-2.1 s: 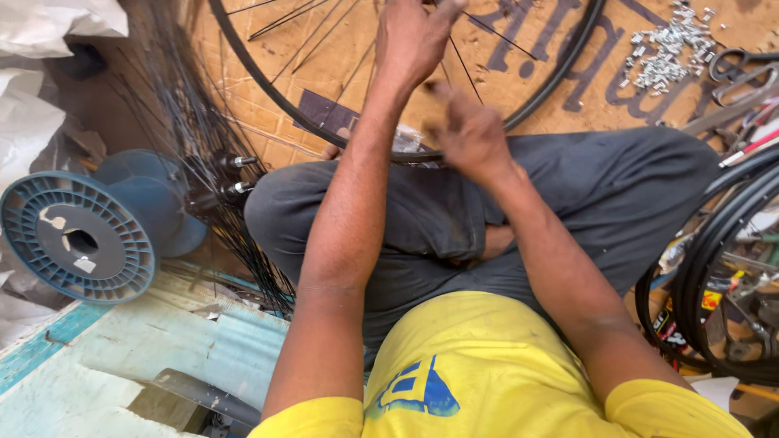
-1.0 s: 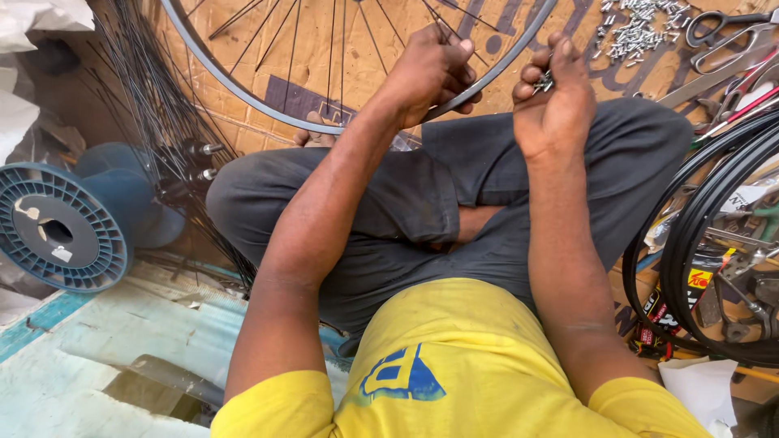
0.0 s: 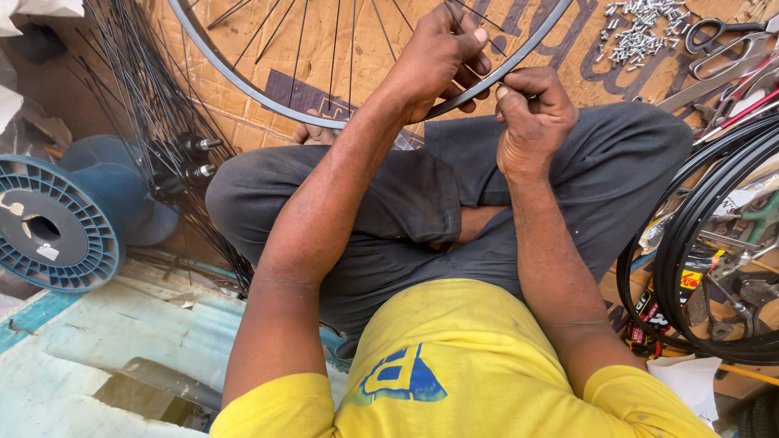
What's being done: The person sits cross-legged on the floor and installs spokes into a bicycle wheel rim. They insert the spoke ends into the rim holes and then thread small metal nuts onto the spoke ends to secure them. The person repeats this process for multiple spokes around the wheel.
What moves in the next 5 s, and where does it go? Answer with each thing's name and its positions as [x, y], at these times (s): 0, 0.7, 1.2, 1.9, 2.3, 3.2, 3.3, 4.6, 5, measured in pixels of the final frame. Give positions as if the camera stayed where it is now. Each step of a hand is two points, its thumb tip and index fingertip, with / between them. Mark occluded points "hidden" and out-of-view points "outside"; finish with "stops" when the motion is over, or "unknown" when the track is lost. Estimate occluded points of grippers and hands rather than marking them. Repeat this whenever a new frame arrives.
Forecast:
spoked bicycle wheel: [365, 22] [370, 26] [371, 26] [372, 29] [371, 24] outside outside [371, 3] [368, 0]
handful of small metal spoke nuts: [531, 97] [520, 106] [514, 109] [516, 102] [517, 98] [512, 94] hidden hidden [514, 84]
left hand: [482, 29]/[474, 36] [489, 35]/[479, 45] [487, 40]/[478, 50] [490, 42]/[478, 58] [487, 42]/[479, 55] [480, 60]/[462, 66] [486, 58]/[466, 66] [489, 63]/[467, 64] [483, 66]/[476, 67]
right hand: [505, 88]/[511, 82] [490, 91]/[503, 95] [486, 95]/[497, 97] [488, 89]/[497, 91] [494, 87]/[499, 91] [477, 93]/[493, 86] [479, 92]/[496, 85] [482, 97]/[503, 85] [479, 87]/[500, 74]

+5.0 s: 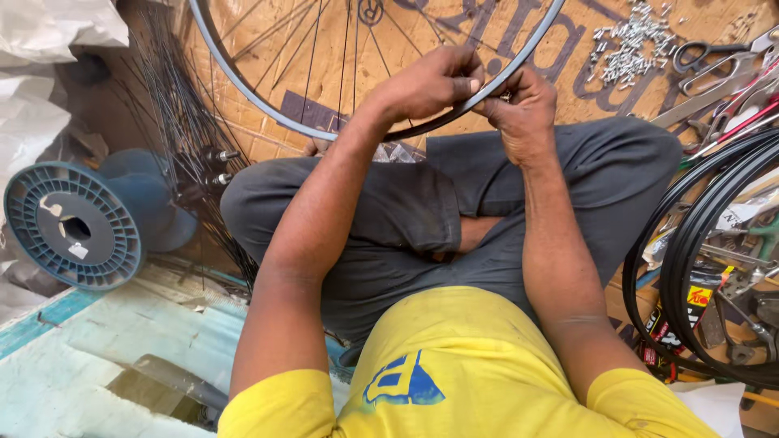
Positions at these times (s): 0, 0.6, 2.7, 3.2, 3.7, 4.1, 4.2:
spoked bicycle wheel: [375, 27] [373, 25] outside [376, 38] [372, 33] [371, 25] [374, 25]
left hand: [477, 81]/[471, 83] [485, 74]/[467, 86] outside [467, 64]/[463, 58] [475, 75]/[472, 75] [477, 72]/[467, 79] [479, 70]/[466, 73]

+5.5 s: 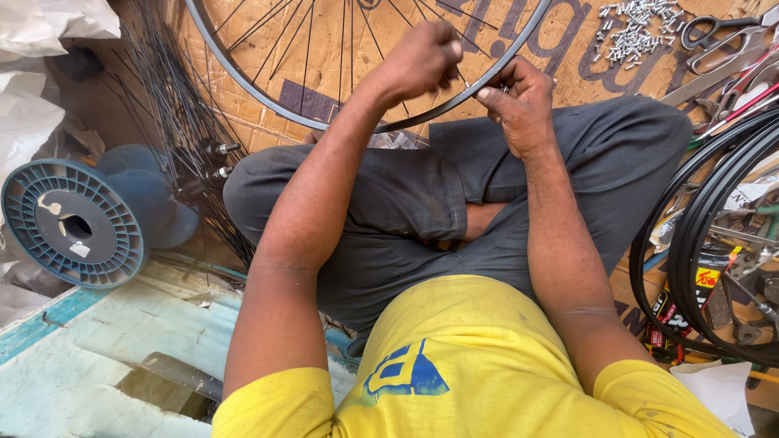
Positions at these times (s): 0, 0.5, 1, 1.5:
spoked bicycle wheel: [368, 24] [368, 20] [386, 27] [395, 18]
handful of small metal spoke nuts: [505, 89] [538, 79] [542, 80] hidden
left hand: [463, 44]/[459, 60] [478, 66]/[465, 84] [475, 94]/[451, 103] [471, 63]/[467, 71]
right hand: [480, 89]/[490, 82] [554, 52]/[549, 40] [556, 49]/[553, 49] [537, 57]/[531, 64]

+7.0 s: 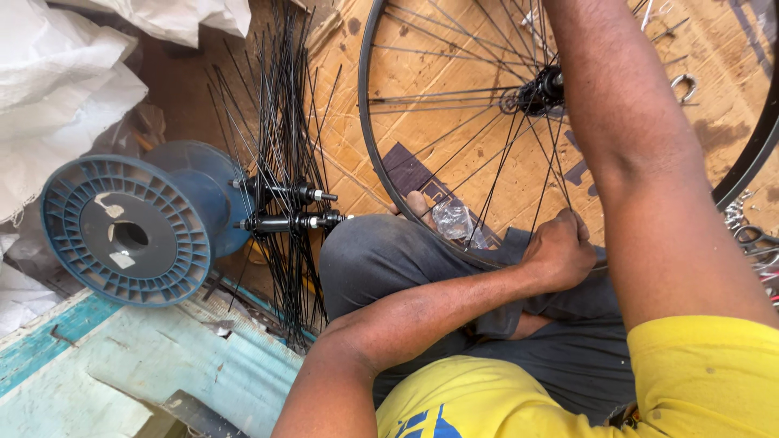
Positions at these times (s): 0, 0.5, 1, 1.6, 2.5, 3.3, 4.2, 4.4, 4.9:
spoked bicycle wheel: [548, 88] [549, 87] [529, 119] [506, 176] [512, 184] [510, 182] [509, 177] stops
left hand: [584, 246]/[579, 238] [580, 247]/[577, 240] [601, 220]/[589, 223] [597, 227]/[588, 228] [601, 225]/[589, 232] [603, 226]/[589, 236] [588, 239]/[567, 232] [592, 241]/[574, 237] [594, 244]/[576, 239]

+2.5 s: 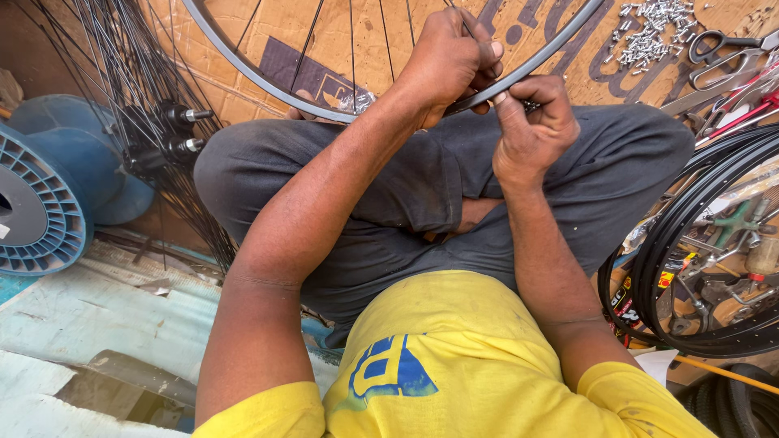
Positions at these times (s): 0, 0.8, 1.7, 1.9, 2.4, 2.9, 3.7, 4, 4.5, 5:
spoked bicycle wheel: [387, 22] [386, 23] [384, 17] [380, 20] [381, 11] outside outside outside outside outside
left hand: [499, 39]/[490, 54] [503, 40]/[491, 58] [496, 66]/[476, 69] [500, 66]/[484, 72] [501, 68]/[486, 73] [501, 63]/[476, 75] [456, 82]/[442, 82] [465, 92]/[449, 93] [463, 88]/[443, 91] [458, 91]/[447, 89]
right hand: [501, 93]/[516, 95] [507, 85]/[531, 83] [494, 97]/[511, 72] [492, 94]/[510, 71] [496, 98]/[507, 71] [495, 96]/[506, 71] [526, 9]/[519, 31] [545, 12]/[533, 37] [532, 12]/[519, 35] [531, 15]/[518, 35]

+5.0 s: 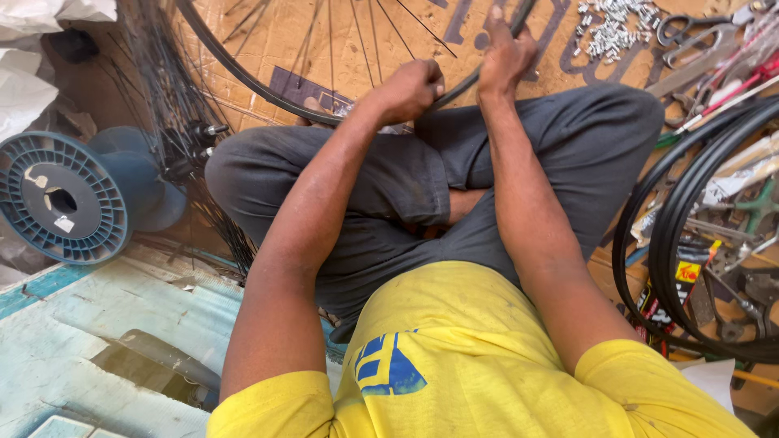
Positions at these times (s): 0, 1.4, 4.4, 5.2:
spoked bicycle wheel: [355, 22] [350, 31] outside outside
left hand: [445, 85]/[437, 86] [443, 82]/[431, 85] outside outside
right hand: [499, 12]/[493, 32] [494, 8]/[493, 28] [481, 15]/[490, 24] [480, 12]/[487, 20]

